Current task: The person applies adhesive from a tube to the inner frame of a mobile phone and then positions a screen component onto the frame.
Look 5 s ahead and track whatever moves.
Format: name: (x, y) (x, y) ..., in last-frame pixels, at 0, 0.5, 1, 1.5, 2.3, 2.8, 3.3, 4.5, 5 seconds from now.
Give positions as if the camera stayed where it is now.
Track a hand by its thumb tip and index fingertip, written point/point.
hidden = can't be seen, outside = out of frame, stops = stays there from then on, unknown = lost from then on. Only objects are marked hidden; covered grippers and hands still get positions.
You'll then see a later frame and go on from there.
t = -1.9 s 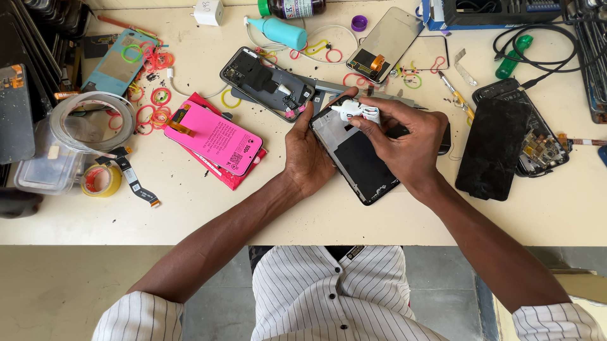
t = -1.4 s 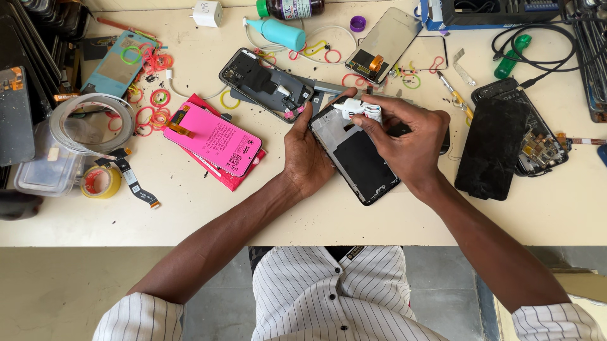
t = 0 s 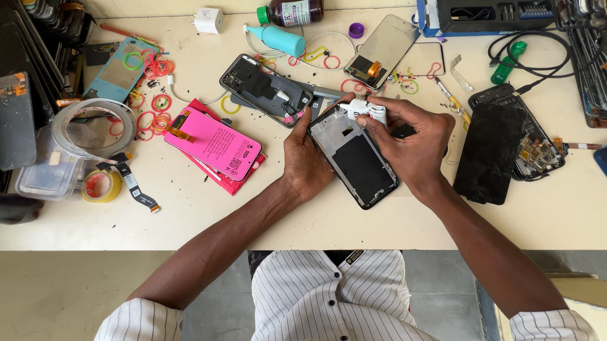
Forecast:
black and silver phone frame: (354, 154) (354, 154) (353, 154) (353, 154) (353, 154) (346, 144) (361, 134) (345, 127) (348, 128)
white adhesive tube: (365, 111) (368, 109) (369, 109) (371, 109) (372, 111) (390, 91) (413, 71) (350, 129) (330, 145)
left hand: (306, 107)/(348, 99) (305, 105)/(350, 97) (305, 104)/(350, 97) (305, 104)/(349, 96) (305, 105)/(347, 96) (284, 100)/(333, 87) (292, 98)/(333, 90) (298, 96)/(345, 80) (303, 96)/(348, 80)
right hand: (363, 118)/(372, 93) (364, 116)/(372, 90) (366, 114)/(373, 91) (368, 114)/(374, 92) (369, 113)/(376, 93) (390, 96)/(394, 76) (436, 78)/(413, 69) (356, 135)/(355, 113) (333, 154)/(335, 130)

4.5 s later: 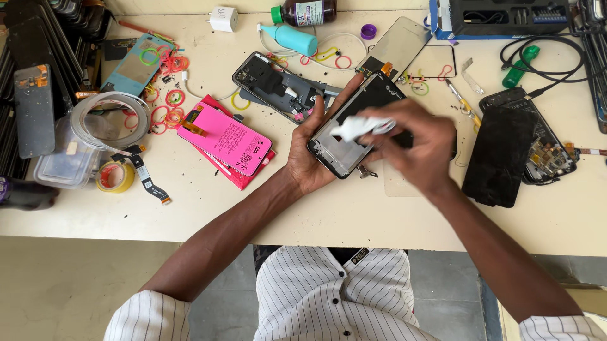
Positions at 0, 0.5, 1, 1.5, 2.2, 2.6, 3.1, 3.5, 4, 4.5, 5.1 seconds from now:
white adhesive tube: (363, 128) (342, 144) (341, 146) (342, 145) (345, 141) (341, 146) (349, 140) (347, 140) (352, 136) (351, 137) (356, 131)
right hand: (368, 134)/(368, 112) (344, 153)/(348, 128) (344, 155)/(347, 132) (345, 154)/(349, 130) (348, 149)/(352, 126) (343, 157)/(349, 133) (351, 146)/(355, 123) (349, 148)/(354, 125) (352, 146)/(359, 122) (354, 145)/(359, 123) (357, 141)/(366, 119)

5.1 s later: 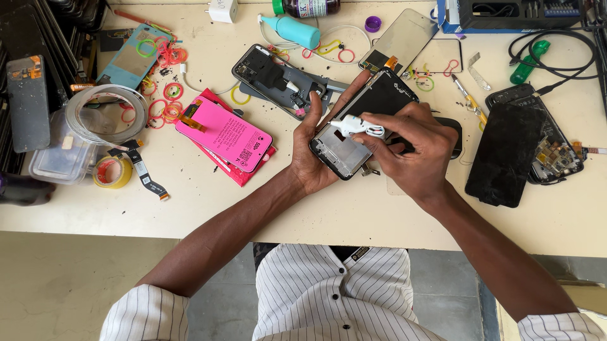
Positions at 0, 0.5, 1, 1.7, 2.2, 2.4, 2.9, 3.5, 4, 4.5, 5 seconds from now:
white adhesive tube: (358, 126) (358, 126) (358, 127) (362, 124) (366, 122) (369, 118) (370, 117) (371, 117) (373, 115) (376, 112) (379, 110)
right hand: (359, 136)/(369, 113) (357, 135)/(369, 110) (357, 137)/(368, 113) (361, 135)/(372, 111) (364, 131)/(377, 107) (367, 129)/(380, 104) (369, 129)/(383, 104) (371, 130)/(384, 104) (373, 126)/(386, 101) (377, 125)/(389, 100) (379, 122)/(392, 99)

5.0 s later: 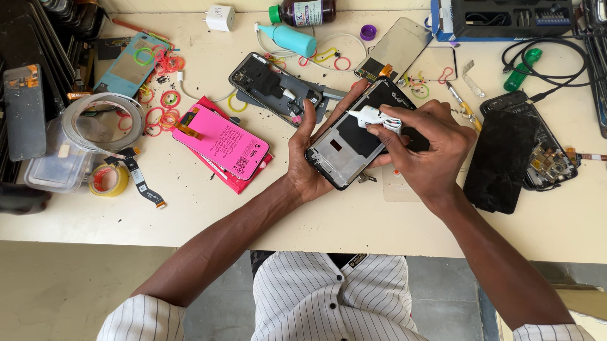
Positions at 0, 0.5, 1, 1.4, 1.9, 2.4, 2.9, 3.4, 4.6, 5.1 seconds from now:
white adhesive tube: (377, 118) (379, 116) (382, 115) (388, 110) (390, 108) (392, 108) (395, 104) (398, 103) (404, 99) (405, 100)
right hand: (376, 131)/(389, 108) (379, 129)/(392, 106) (381, 125)/(394, 104) (387, 120)/(400, 102) (387, 119)/(403, 97) (389, 117)/(405, 101) (393, 115)/(408, 92) (396, 113)/(412, 91) (401, 108)/(416, 91) (400, 108)/(416, 91)

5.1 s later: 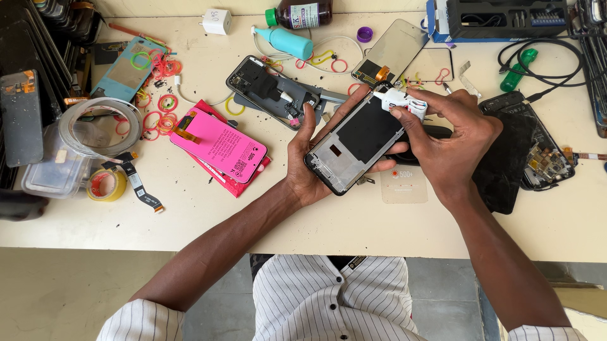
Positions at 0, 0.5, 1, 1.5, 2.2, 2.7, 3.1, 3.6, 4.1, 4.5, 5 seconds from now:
white adhesive tube: (401, 102) (405, 99) (406, 101) (411, 96) (412, 96) (413, 96) (413, 94) (416, 94) stops
right hand: (396, 110)/(412, 93) (401, 107)/(416, 88) (402, 109)/(419, 88) (406, 104)/(422, 85) (406, 106)/(423, 88) (406, 105)/(424, 87) (407, 103)/(425, 85) (411, 102)/(426, 85) stops

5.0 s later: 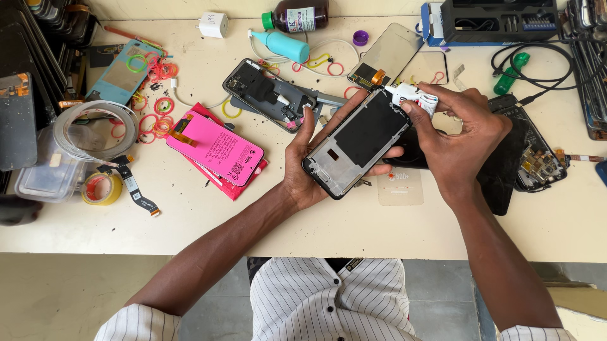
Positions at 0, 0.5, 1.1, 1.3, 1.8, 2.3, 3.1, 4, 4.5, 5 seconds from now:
black and silver phone frame: (357, 143) (355, 144) (354, 141) (351, 134) (350, 149) (355, 158) (358, 163) stops
white adhesive tube: (414, 98) (413, 98) (417, 100) (429, 90) (397, 102) (364, 124) (345, 139) stops
left hand: (297, 104)/(364, 90) (302, 104)/(364, 90) (305, 105)/(361, 88) (319, 111)/(344, 79) (315, 112)/(364, 108) (308, 123)/(343, 108) (315, 130)/(349, 108) stops
right hand: (407, 105)/(423, 89) (407, 106)/(423, 89) (409, 107)/(425, 92) (423, 97)/(438, 80) (392, 112)/(400, 89) (360, 135)/(369, 111) (344, 148)/(354, 129) stops

